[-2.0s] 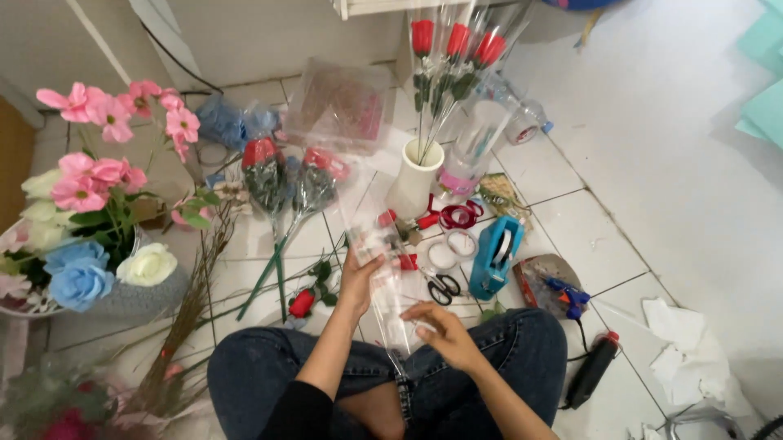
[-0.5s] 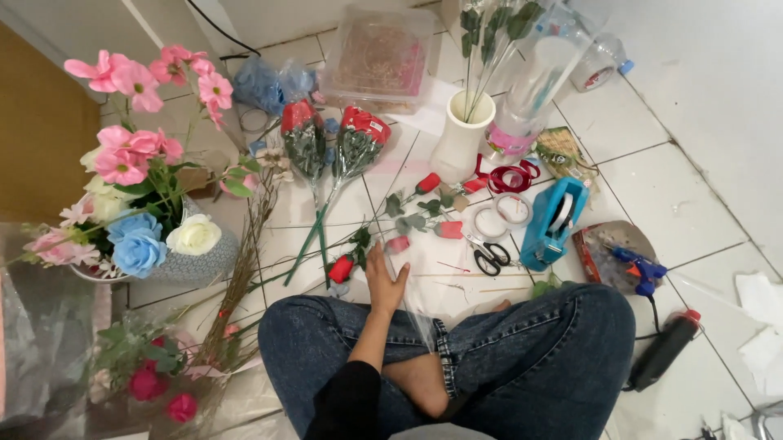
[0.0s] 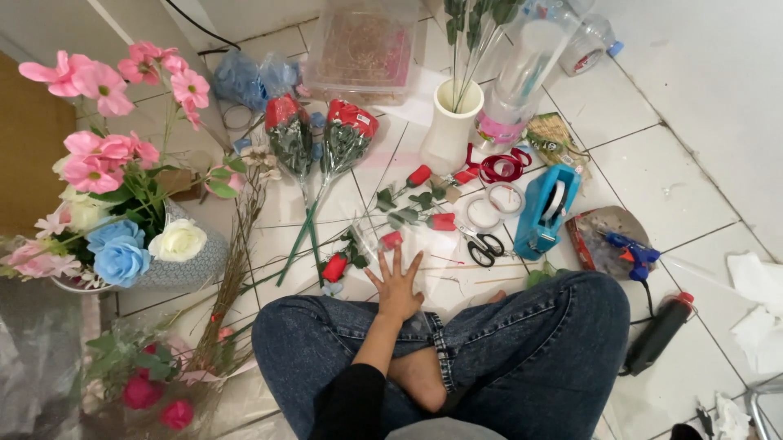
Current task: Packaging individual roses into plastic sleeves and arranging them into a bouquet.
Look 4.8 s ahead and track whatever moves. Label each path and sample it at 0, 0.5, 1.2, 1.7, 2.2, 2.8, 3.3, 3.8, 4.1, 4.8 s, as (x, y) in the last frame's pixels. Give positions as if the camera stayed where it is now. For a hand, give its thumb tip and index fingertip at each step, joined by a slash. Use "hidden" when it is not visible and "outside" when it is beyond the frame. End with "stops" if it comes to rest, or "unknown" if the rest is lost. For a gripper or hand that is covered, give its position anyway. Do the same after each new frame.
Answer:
clear plastic wrapping sheet: (394, 275) (386, 271) (389, 249) (379, 265) (388, 269) (391, 249) (412, 246) (418, 234) (425, 226) (430, 217)
left hand: (420, 295)/(421, 253) (410, 286)/(403, 245) (345, 254)/(299, 242) (322, 256)/(297, 266) (373, 262)/(373, 247) (389, 263)/(387, 253) (375, 251)/(352, 232) (375, 252)/(370, 241) (381, 258)/(384, 252) (388, 257)/(390, 245)

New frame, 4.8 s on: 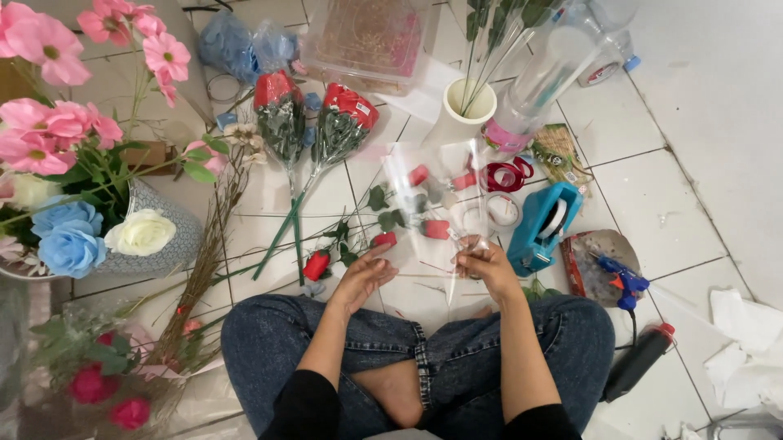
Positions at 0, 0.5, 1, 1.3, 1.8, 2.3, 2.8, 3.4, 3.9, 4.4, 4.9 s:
clear plastic wrapping sheet: (431, 222) (421, 221) (415, 231) (412, 242) (412, 230) (414, 222) (413, 223) (399, 231) (370, 242) (367, 238) (381, 250)
black-handled scissors: (472, 248) (472, 248) (472, 248) (472, 248) (472, 248) (472, 248) (472, 248) (472, 248) (470, 258) (457, 258) (430, 360)
red rose with leafy stem: (418, 226) (418, 226) (418, 226) (418, 226) (418, 226) (418, 226) (418, 226) (418, 226) (418, 226) (419, 213) (417, 201)
left hand: (383, 260)/(385, 246) (378, 255)/(377, 247) (377, 253)/(381, 246) (373, 252)/(377, 250) (377, 258)/(381, 259) (384, 262)/(379, 259) (376, 262)/(376, 250) (407, 287)/(388, 252) (377, 275)/(380, 260) (376, 267)/(382, 254) (376, 266)/(378, 252)
right hand: (458, 259)/(459, 245) (457, 249)/(457, 241) (459, 245)/(456, 239) (443, 261)/(445, 252) (452, 246)/(453, 241) (460, 242)/(460, 233) (443, 262)/(448, 261) (422, 259)/(422, 259) (472, 265)/(482, 258) (463, 268)/(458, 273) (484, 380)/(424, 398)

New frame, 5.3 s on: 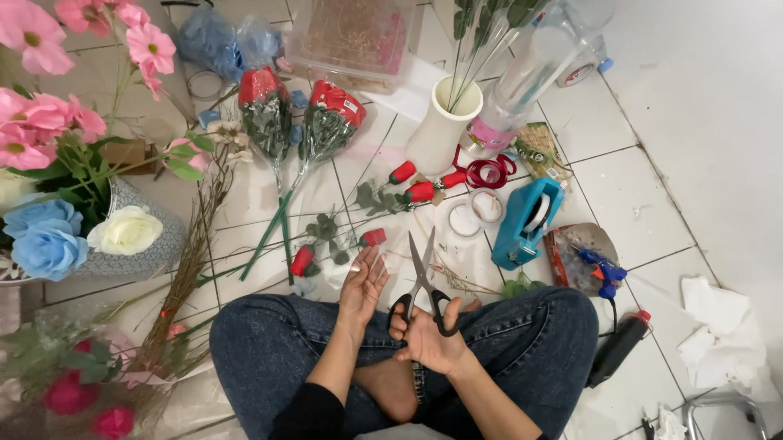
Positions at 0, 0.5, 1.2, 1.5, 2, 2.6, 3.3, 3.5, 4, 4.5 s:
clear plastic wrapping sheet: (373, 244) (377, 249) (377, 248) (376, 250) (355, 229) (376, 286) (358, 311) stops
black-handled scissors: (422, 282) (424, 285) (426, 279) (424, 274) (487, 236) (476, 233) stops
red rose with leaves and white sprig: (319, 233) (319, 233) (319, 233) (319, 233) (319, 233) (319, 233) (319, 233) (317, 233) (313, 247) (279, 217)
clear plastic offcut: hidden hidden hidden hidden (438, 253) (440, 237) (469, 232) (475, 230) (449, 231) (439, 235)
left hand: (366, 263)/(369, 248) (375, 271)/(382, 260) (374, 275)/(378, 266) (372, 282)/(379, 271) (345, 265)/(350, 258) (369, 265)/(363, 268) (333, 245)/(326, 244) (314, 254)/(302, 243) (316, 270)/(294, 254) (269, 242)/(255, 233)
right hand: (459, 300)/(401, 312) (453, 302)/(411, 318) (449, 291)/(414, 306) (448, 285)/(412, 301) (488, 221)/(478, 236) (436, 238)/(459, 232) (485, 253)/(497, 217) (484, 255)/(492, 219) (462, 252)/(464, 219) (450, 257)/(453, 231)

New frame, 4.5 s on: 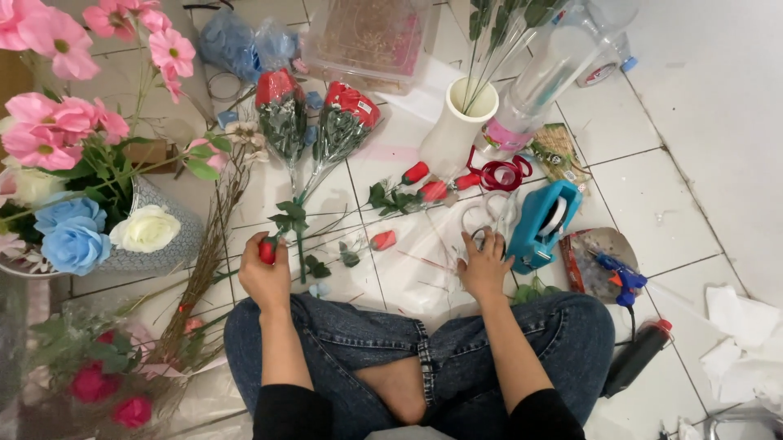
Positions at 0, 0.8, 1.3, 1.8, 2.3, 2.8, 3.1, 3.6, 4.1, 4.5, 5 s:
clear plastic wrapping sheet: (365, 315) (365, 315) (374, 299) (338, 354) (317, 364) (308, 368) (308, 368) (314, 349) (324, 343) (327, 339) (318, 336)
red rose with leaves and white sprig: (290, 220) (327, 253) (392, 213) (323, 330) (316, 353) (310, 352) (314, 349) stops
left hand: (280, 244)/(267, 235) (264, 247)/(244, 227) (360, 249)/(363, 251) (270, 350)/(273, 332) (230, 380)/(228, 355) (213, 379)/(193, 352) outside/(306, 424) (334, 395)/(332, 384) (325, 363)/(322, 365) (323, 365)/(321, 370) (317, 362)/(316, 370)
right hand: (460, 261)/(464, 235) (422, 265)/(418, 261) (483, 260)/(478, 256) (423, 314)/(417, 316) (404, 325)/(405, 333) (400, 323)/(397, 330) (399, 326)/(396, 332) (404, 327)/(399, 331) (404, 311)/(409, 317) (403, 314)/(412, 312) (360, 283)/(363, 274)

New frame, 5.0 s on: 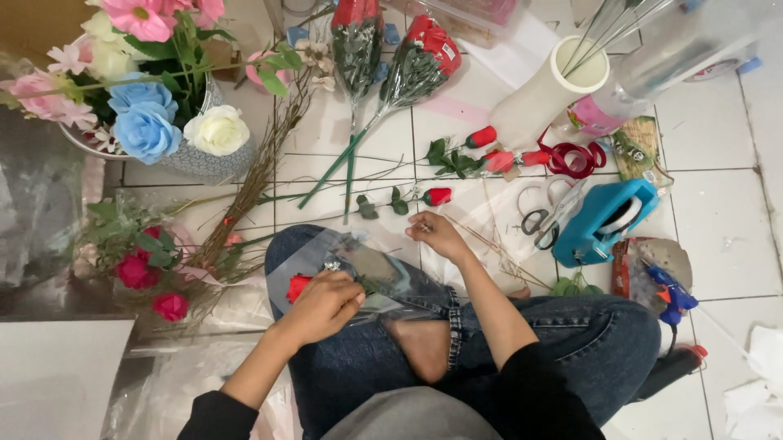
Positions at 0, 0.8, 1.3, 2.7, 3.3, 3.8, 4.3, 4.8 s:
clear plastic wrapping sheet: (361, 275) (369, 293) (355, 276) (547, 202) (527, 193) (543, 194) (547, 199) (510, 173)
red rose with leaves and white sprig: (365, 288) (369, 298) (362, 277) (550, 202) (491, 204) (541, 201) (543, 205) (508, 187)
left hand: (362, 299)/(358, 307) (356, 277)/(364, 283) (344, 284)/(355, 269) (619, 223)/(628, 217) (552, 139)/(601, 58) (639, 236)/(599, 213) (635, 196)/(628, 188) (625, 275)/(610, 252)
right hand: (407, 234)/(411, 226) (393, 332)/(395, 330) (404, 296)/(409, 264) (496, 242)/(496, 236) (498, 244)/(497, 240) (498, 243)/(502, 234) (498, 243)/(502, 233) (498, 244)/(494, 246)

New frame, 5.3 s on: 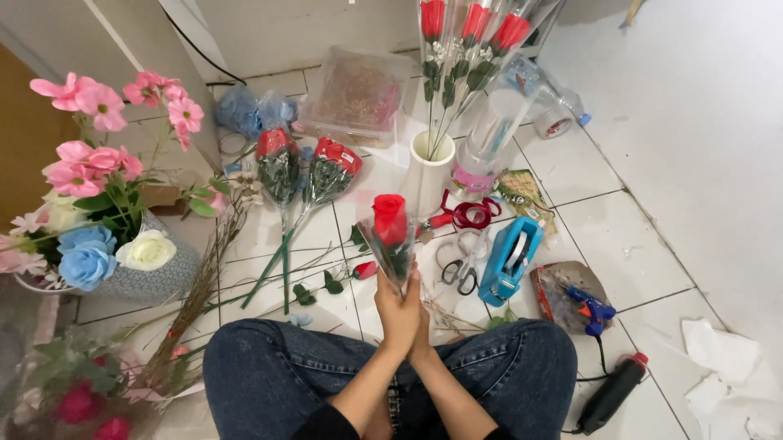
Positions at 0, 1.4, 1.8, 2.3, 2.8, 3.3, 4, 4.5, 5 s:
clear plastic wrapping sheet: (393, 244) (435, 236) (449, 228) (442, 231) (448, 237) (427, 230) (436, 237) (447, 226) (436, 231)
red rose with leaves and white sprig: (395, 258) (428, 252) (439, 246) (438, 246) (442, 262) (423, 249) (430, 254) (439, 241) (430, 246)
left hand: (417, 274)/(399, 255) (449, 285)/(436, 278) (425, 281)/(450, 280) (452, 296)/(437, 295) (442, 317)/(431, 314) (392, 278)/(429, 304) (391, 270)/(448, 282) (404, 343)/(406, 329) (418, 318)/(413, 300)
right hand: (413, 297)/(408, 290) (404, 243)/(443, 185) (413, 238)/(436, 192) (472, 156)/(471, 139) (450, 169)/(444, 168) (499, 179)/(473, 158) (406, 315)/(415, 300) (420, 299)/(421, 298) (416, 304)/(418, 305)

